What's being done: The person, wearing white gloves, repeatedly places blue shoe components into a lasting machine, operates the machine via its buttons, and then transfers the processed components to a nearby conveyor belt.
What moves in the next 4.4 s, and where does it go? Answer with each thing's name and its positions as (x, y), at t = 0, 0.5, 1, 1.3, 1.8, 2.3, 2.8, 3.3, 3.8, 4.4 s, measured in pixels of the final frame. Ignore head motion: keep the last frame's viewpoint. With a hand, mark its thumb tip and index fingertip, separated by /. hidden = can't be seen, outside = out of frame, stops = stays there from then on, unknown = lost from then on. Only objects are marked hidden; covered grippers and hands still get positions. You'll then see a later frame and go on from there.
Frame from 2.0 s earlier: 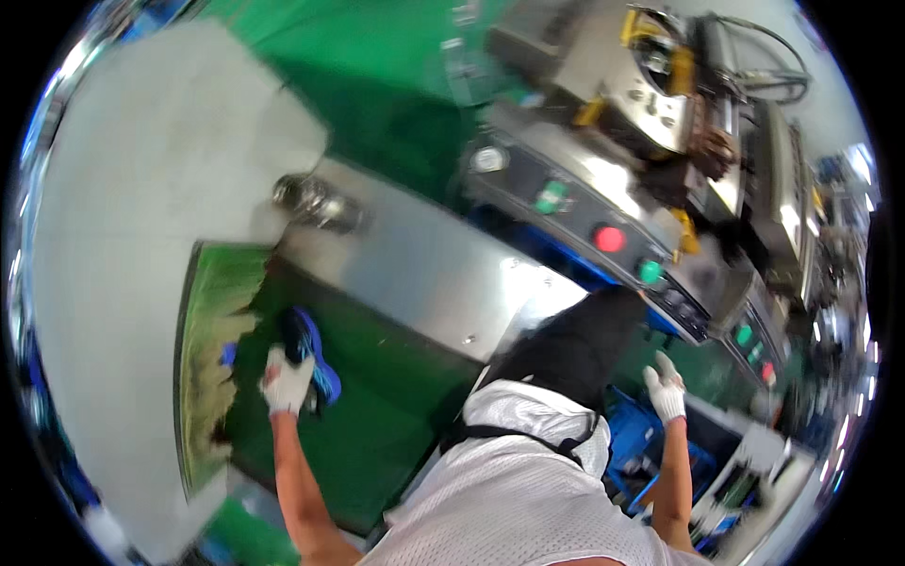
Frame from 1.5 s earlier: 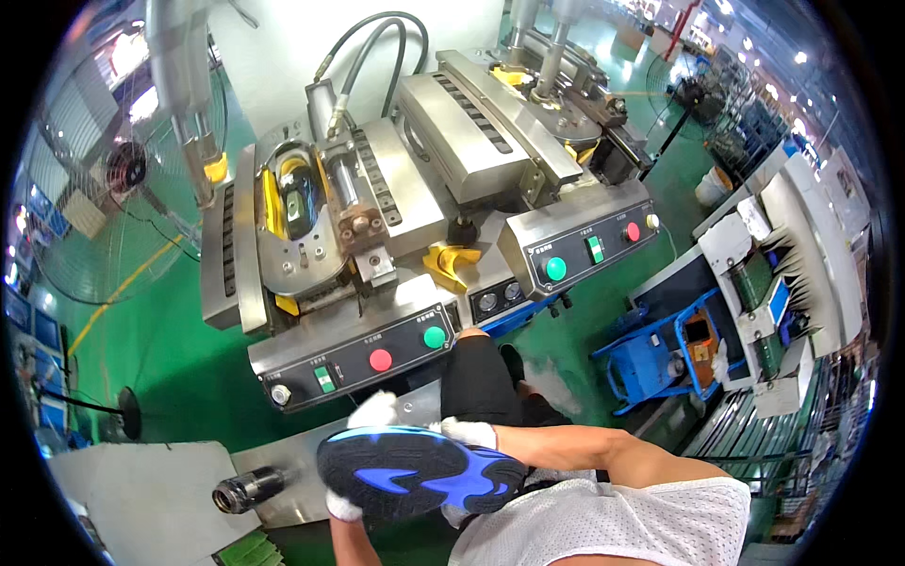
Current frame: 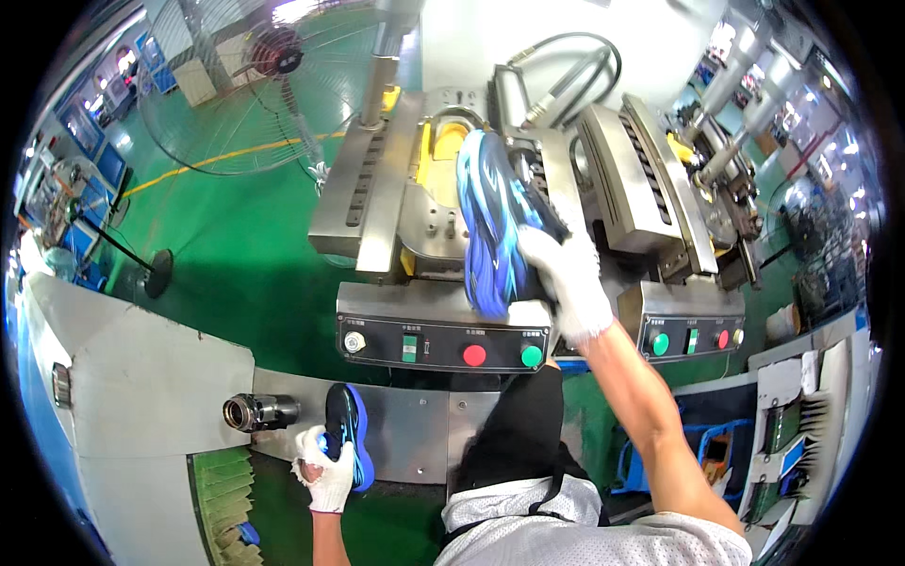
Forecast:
black and blue sneaker: (505, 226) (470, 164) (465, 165) (461, 164) (461, 164) hidden hidden hidden hidden hidden
black and blue sneaker: (348, 434) (340, 428) (337, 423) (368, 431) (473, 451) (675, 473) (791, 433) hidden hidden hidden
black and blue sneaker: (247, 533) (247, 533) (247, 533) (247, 533) (247, 533) (247, 533) (247, 533) (247, 533) (247, 533) (283, 521)
left hand: (347, 446)/(321, 430) (364, 455)/(347, 443) (363, 447)/(347, 437) (385, 454)/(352, 431) (446, 432)/(440, 430) (637, 440)/(650, 413) (592, 463)/(607, 437) (516, 450)/(515, 429) (339, 513)/(326, 505) (264, 509)/(261, 520)
right hand: (522, 245)/(526, 220) (458, 148)/(479, 141) (443, 126)/(466, 114) (497, 328)/(501, 266) (476, 491)/(477, 425) (629, 492)/(639, 466) (751, 435)/(760, 439) (724, 438)/(732, 436) (614, 409)/(622, 387) (649, 391)/(650, 372)

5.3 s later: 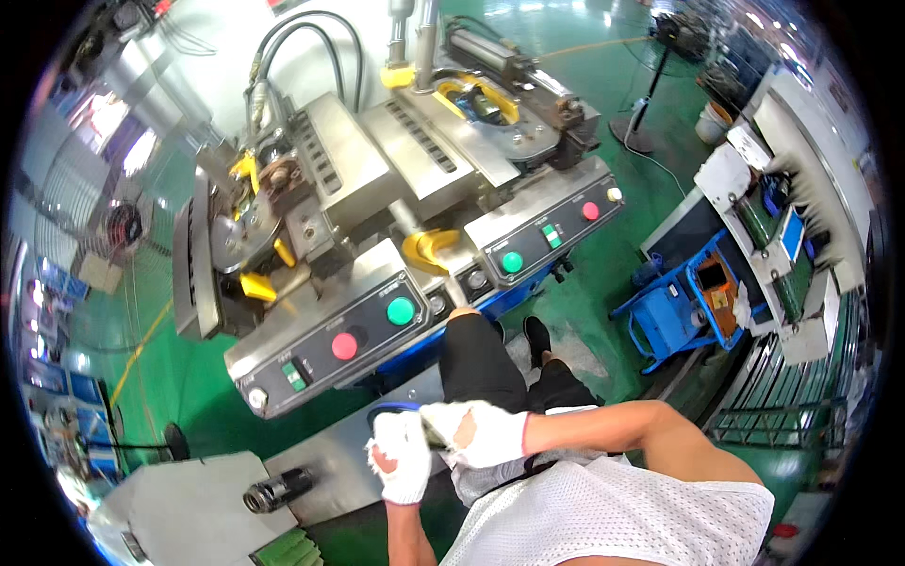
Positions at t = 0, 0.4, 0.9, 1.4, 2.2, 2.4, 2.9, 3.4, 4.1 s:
black and blue sneaker: (417, 424) (583, 312) (609, 335) (623, 263) (475, 97) (479, 101) (490, 87) (490, 87) hidden
black and blue sneaker: (478, 103) (478, 103) (470, 109) (526, 129) (474, 384) (476, 379) (486, 379) (506, 372) (790, 318)
left hand: (416, 425)/(415, 427) (568, 205)/(564, 164) (473, 90)/(465, 80) (499, 132)/(507, 114) (482, 409)/(485, 391) (479, 406)/(485, 384) (498, 384)/(493, 365) (499, 349)/(489, 344) (559, 368)/(562, 339)
right hand: (446, 455)/(423, 421) (595, 339)/(587, 311) (614, 367)/(613, 342) (624, 295)/(625, 284) (470, 112)/(489, 101) (470, 109)/(485, 97) (487, 298)/(500, 240) (519, 411)/(521, 354) (789, 335)/(794, 332)

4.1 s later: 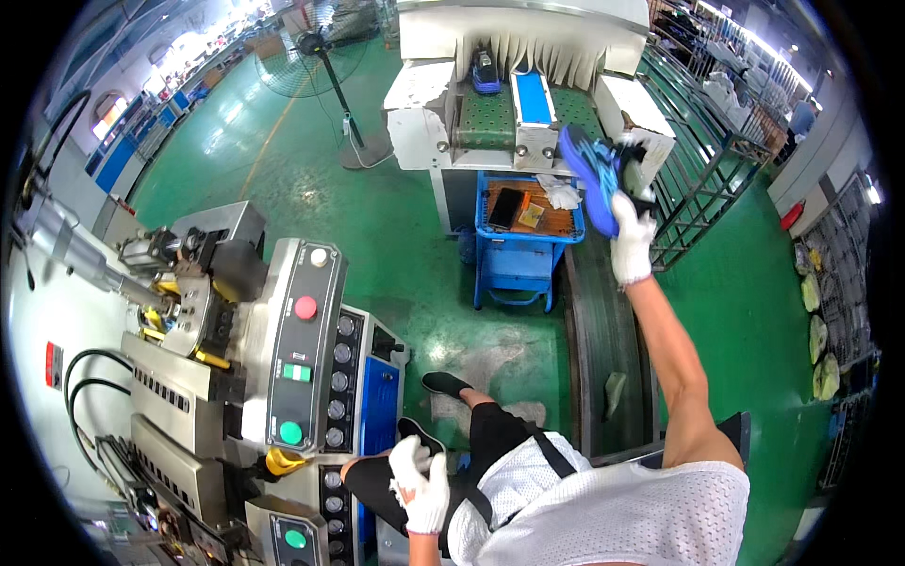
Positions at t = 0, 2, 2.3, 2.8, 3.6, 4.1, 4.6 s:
black and blue sneaker: hidden hidden hidden hidden (181, 515) (183, 547) outside
black and blue sneaker: hidden outside outside outside (387, 499) (385, 484) (218, 534)
left hand: (435, 460)/(412, 442) outside outside outside (191, 511)/(182, 528) (177, 545)/(168, 557) outside
right hand: (612, 200)/(617, 185) (452, 313)/(443, 300) (426, 321)/(413, 309) outside (425, 505)/(396, 482) (419, 497)/(400, 474) (225, 537)/(212, 517)

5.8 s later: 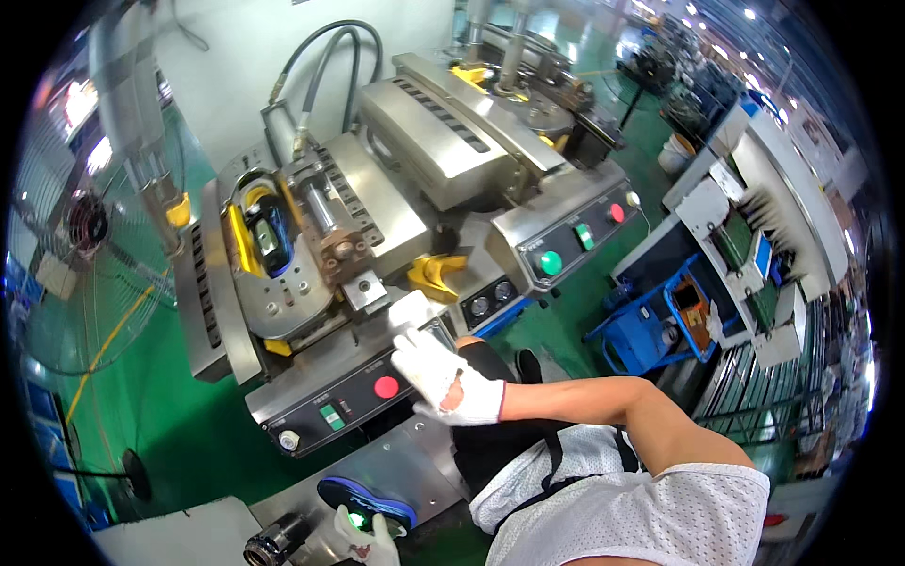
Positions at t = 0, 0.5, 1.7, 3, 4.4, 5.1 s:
black and blue sneaker: (368, 507) (499, 445) hidden hidden (749, 213) (749, 213)
black and blue sneaker: hidden hidden hidden hidden (541, 123) (473, 131)
black and blue sneaker: hidden hidden outside outside (566, 378) (594, 344)
left hand: (377, 514)/(346, 507) (439, 448)/(433, 444) (494, 443)/(483, 431) outside (539, 343)/(533, 300) (472, 117)/(470, 107)
right hand: (413, 401)/(383, 359) (506, 479)/(473, 419) unknown

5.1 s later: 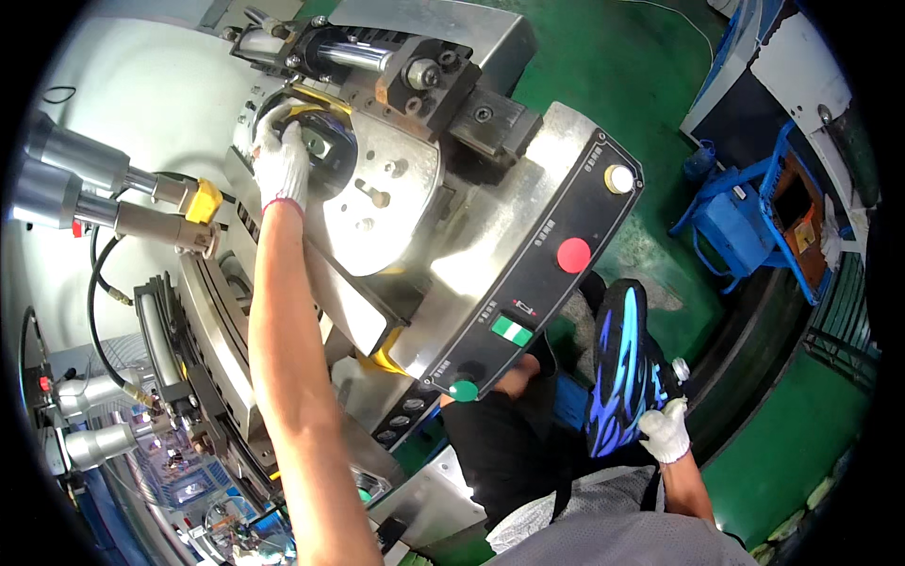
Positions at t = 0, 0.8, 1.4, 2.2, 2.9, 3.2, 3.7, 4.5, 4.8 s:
black and blue sneaker: (310, 143) (437, 511) (427, 483) (498, 522) hidden hidden hidden hidden hidden
black and blue sneaker: (628, 369) (298, 192) (307, 149) (263, 168) (263, 168) hidden hidden hidden hidden
left hand: (297, 123)/(291, 106) (473, 500)/(468, 490) (462, 495)/(461, 493) (486, 477)/(486, 471) (641, 467)/(659, 455) (568, 477)/(565, 460) (457, 521)/(445, 518) outside outside
right hand: (626, 426)/(638, 393) (369, 176)/(405, 114) (311, 149)/(340, 112) (534, 504)/(549, 439) unknown

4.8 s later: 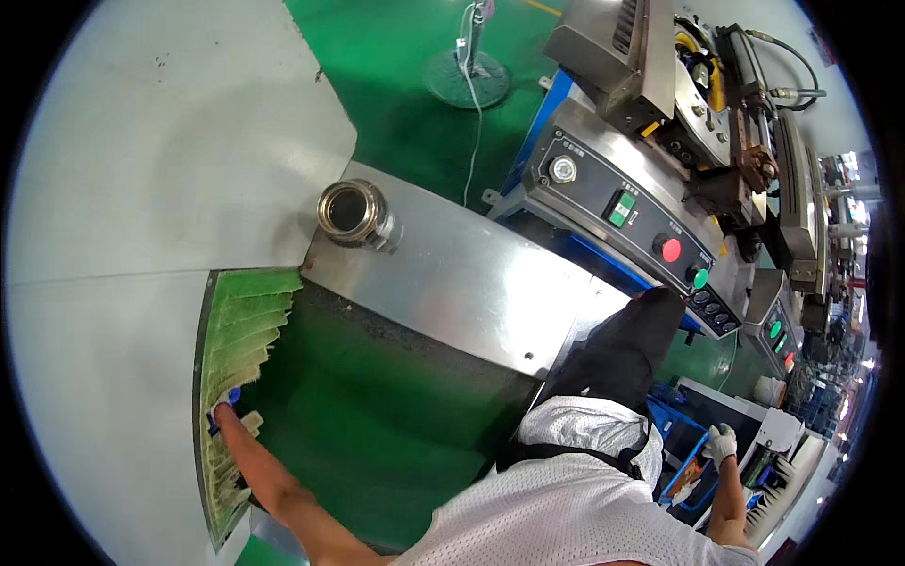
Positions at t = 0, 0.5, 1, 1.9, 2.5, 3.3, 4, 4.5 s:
black and blue sneaker: (700, 71) (700, 71) (700, 71) (651, 50) (662, 162) (445, 282) (459, 293) (531, 323)
black and blue sneaker: (229, 400) (361, 375) (537, 393) (717, 373) (716, 329) (675, 76) (710, 71) (710, 71)
left hand: (216, 376)/(215, 384) (360, 383)/(330, 387) (478, 371)/(468, 369) (670, 61)/(658, 25) (643, 180)/(659, 117) (460, 315)/(447, 284) (472, 317)/(440, 278) (538, 310)/(535, 302)
right hand: (708, 426)/(716, 420) (676, 394)/(686, 380) (511, 421)/(511, 359) (693, 420)/(684, 383) (705, 371)/(706, 361) (674, 64)/(680, 68) (666, 266)/(709, 216) (618, 380)/(652, 314)

